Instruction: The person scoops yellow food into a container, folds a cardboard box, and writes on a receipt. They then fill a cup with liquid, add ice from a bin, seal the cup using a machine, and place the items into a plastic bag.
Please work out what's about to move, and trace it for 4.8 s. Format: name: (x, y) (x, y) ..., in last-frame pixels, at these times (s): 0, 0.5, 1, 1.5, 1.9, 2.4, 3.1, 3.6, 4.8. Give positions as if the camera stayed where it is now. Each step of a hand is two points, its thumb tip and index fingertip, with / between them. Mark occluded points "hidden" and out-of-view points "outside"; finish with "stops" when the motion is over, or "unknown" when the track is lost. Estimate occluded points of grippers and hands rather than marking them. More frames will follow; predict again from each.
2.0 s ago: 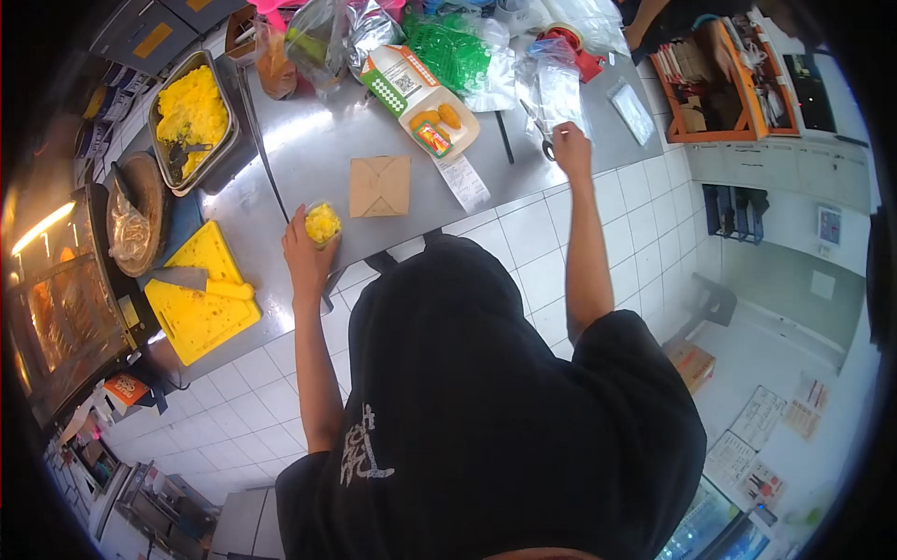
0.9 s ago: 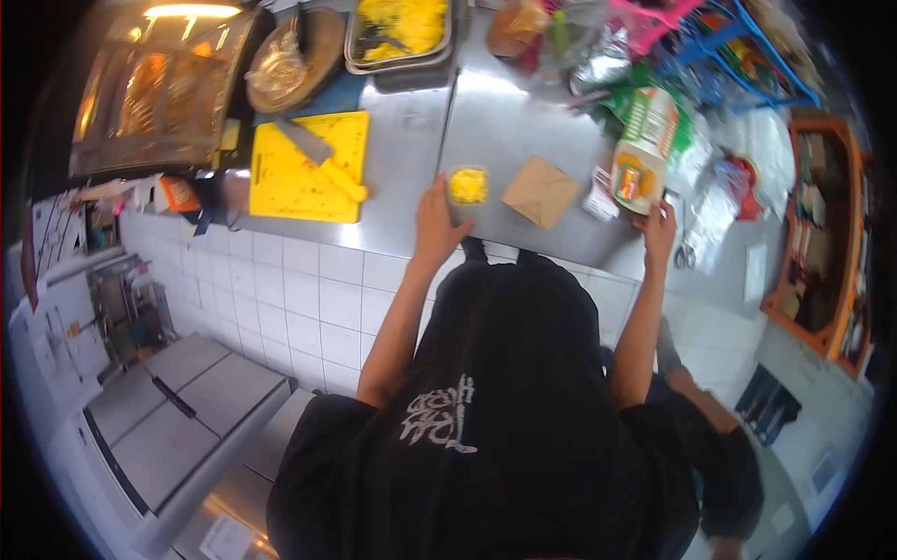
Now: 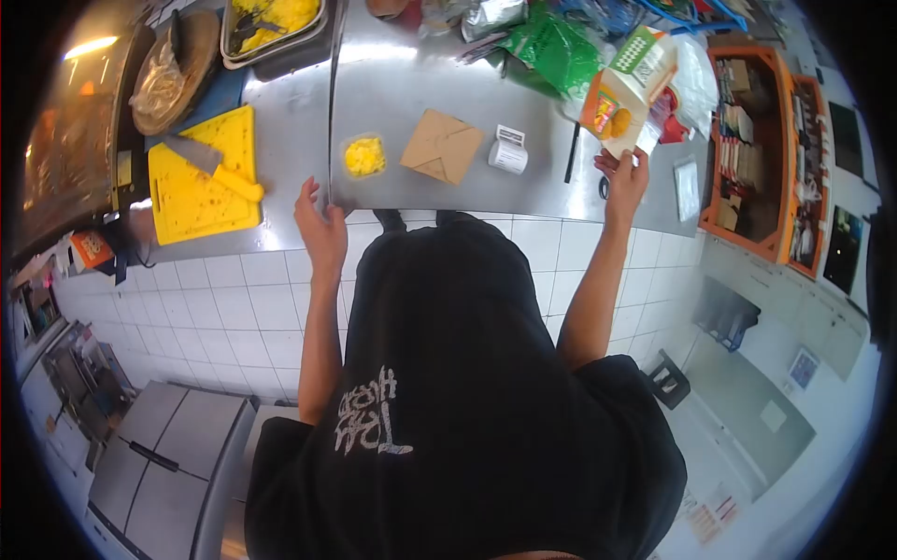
printed cardboard nugget box: (624, 101) (662, 153) (653, 162) (523, 117) stops
white paper receipt: (509, 150) (509, 150) (526, 162) (516, 181) (505, 193) (501, 201) (503, 196) stops
left hand: (334, 205)/(314, 175) (531, 196)/(528, 162) (525, 161)/(529, 139) (522, 159)/(488, 139) (506, 196)/(487, 175) (502, 194)/(486, 179) (507, 195)/(485, 185) (496, 213)/(485, 209) (355, 160)/(336, 146)
right hand: (627, 146)/(622, 142) (665, 196)/(659, 191) (656, 206)/(650, 198) (556, 152)/(556, 146) (595, 99)/(608, 88) (635, 49)/(641, 39) (575, 112)/(581, 106) (659, 109)/(664, 99) (338, 124)/(355, 110)

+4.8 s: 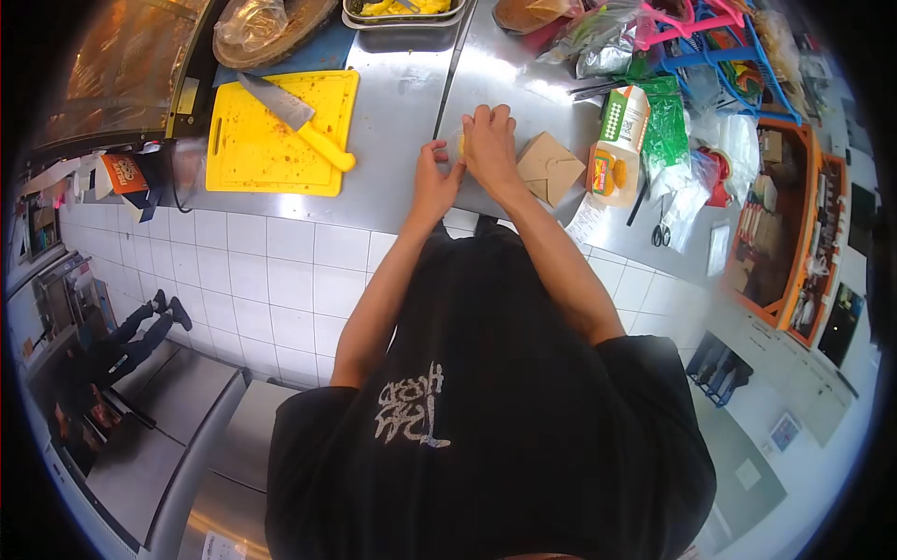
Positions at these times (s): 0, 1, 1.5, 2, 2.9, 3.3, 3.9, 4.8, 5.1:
left hand: (460, 158)/(441, 139) (445, 138)/(431, 122) (496, 149)/(482, 116) (494, 147)/(493, 122) (591, 122)/(579, 90) (596, 114)/(602, 99) (606, 155)/(625, 133) (603, 144)/(628, 117) (596, 144)/(604, 106)
right hand: (461, 119)/(479, 112) (458, 125)/(469, 122) (470, 126)/(478, 125) (523, 142)/(521, 131) (659, 119)/(664, 109) (669, 151)/(675, 131) (620, 210)/(631, 200) (624, 163)/(649, 145) (608, 159)/(634, 135)

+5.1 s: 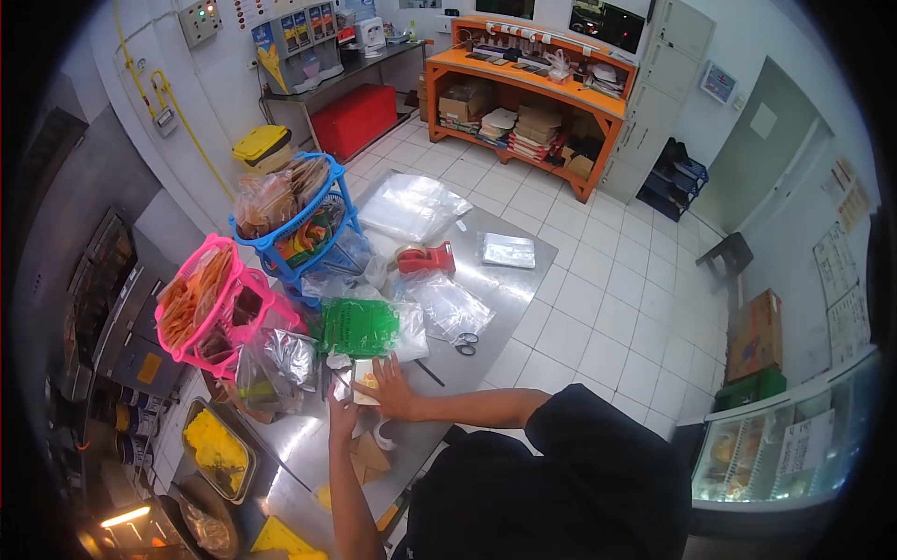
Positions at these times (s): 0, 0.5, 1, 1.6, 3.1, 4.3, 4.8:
printed cardboard nugget box: (367, 381) (368, 379) (347, 459) (356, 455) (343, 443) (343, 443) hidden
white paper receipt: (383, 435) (383, 435) (391, 439) (399, 443) (406, 448) hidden hidden
left hand: (362, 401)/(337, 378) (359, 382)/(358, 377) (347, 460)/(337, 457) (342, 467)/(346, 464) (341, 490)/(310, 474) (558, 307)/(556, 318) (581, 202)/(581, 206)
right hand: (370, 402)/(350, 378) (368, 404)/(351, 375) (362, 474)/(327, 452) (396, 436)/(405, 435) (413, 412)/(419, 409) (586, 367)/(583, 362) (626, 281)/(629, 278)

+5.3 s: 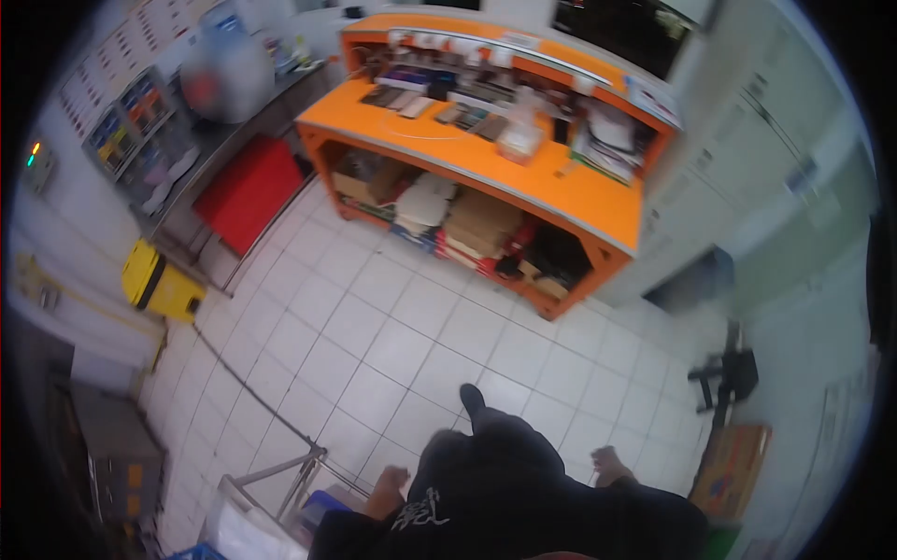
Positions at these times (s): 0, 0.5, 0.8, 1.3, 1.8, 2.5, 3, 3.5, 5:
clear plastic cup: hidden hidden hidden (277, 73) (277, 73) (261, 92) stops
blue and green drink powder pouch: hidden hidden hidden (287, 52) (287, 52) (287, 52) (286, 43) (268, 39) (277, 81)
left hand: (410, 474)/(408, 473) (348, 380)/(351, 385) (268, 238)/(273, 243) (246, 223)/(249, 227) (244, 86)/(248, 89) (268, 86)/(257, 88) (264, 91)/(247, 95) (264, 53)/(255, 55) (262, 75)/(271, 76)
right hand: (597, 466)/(598, 462) (365, 195)/(362, 193) (334, 218)/(338, 219) (254, 120)/(253, 118) (275, 75)/(278, 65) (275, 39)/(272, 38) (281, 27)/(280, 28) (260, 25)/(262, 26) (257, 69)/(259, 71)

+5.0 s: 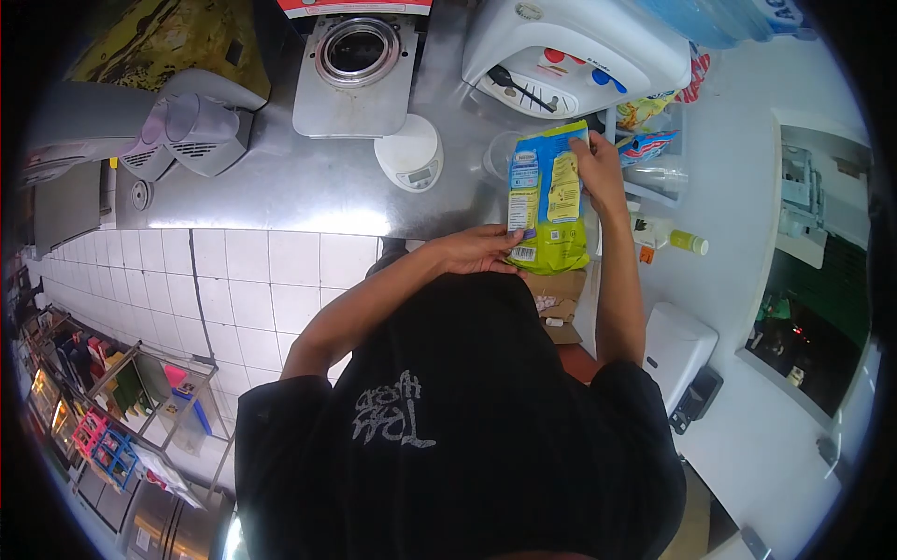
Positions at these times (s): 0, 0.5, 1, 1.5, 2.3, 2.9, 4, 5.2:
blue and green drink powder pouch: (548, 197) (547, 194) (548, 190) (545, 191) (545, 191) (544, 192) (545, 195) (698, 208)
left hand: (520, 227)/(532, 237) (517, 221)/(530, 231) (520, 220)/(535, 231) (526, 230)/(539, 235) (528, 238)/(538, 235) (527, 240)/(536, 235) (528, 247)/(535, 239) (488, 217)/(478, 184)
right hand: (572, 136)/(569, 141) (571, 129)/(569, 133) (568, 123)/(566, 126) (563, 124)/(562, 130) (561, 125)/(561, 129) (562, 126)/(561, 131) (567, 131)/(565, 133) (734, 245)/(722, 238)

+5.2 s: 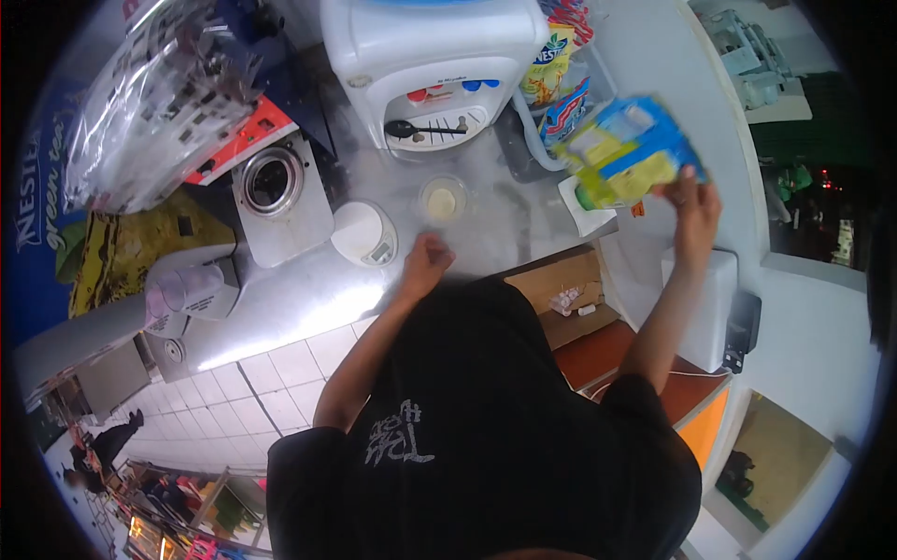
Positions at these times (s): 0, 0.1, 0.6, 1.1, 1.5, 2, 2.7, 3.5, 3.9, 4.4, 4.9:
clear plastic cup: (443, 202) (443, 202) (439, 185) (417, 126) (414, 125) (417, 125) (416, 125) (418, 126) (422, 127) (443, 168) hidden
blue and green drink powder pouch: (628, 151) (661, 104) (595, 61) stops
left hand: (455, 258)/(435, 231) (449, 244)/(415, 217) (459, 197)/(427, 166) (442, 132)/(411, 107) (435, 127)/(408, 106) (439, 127)/(408, 107) (433, 129)/(408, 108) (435, 127)/(407, 106) (445, 132)/(414, 109) (463, 176)/(431, 152) (477, 197)/(450, 168)
right hand: (687, 166)/(675, 164) (712, 120)/(700, 116) (646, 33)/(651, 34) (452, 124)/(438, 87) (446, 128)/(447, 87) (447, 125)/(448, 84) (444, 133)/(442, 88) (445, 135)/(444, 88) (453, 135)/(454, 95) (483, 126)/(479, 119) (449, 205)/(432, 166)

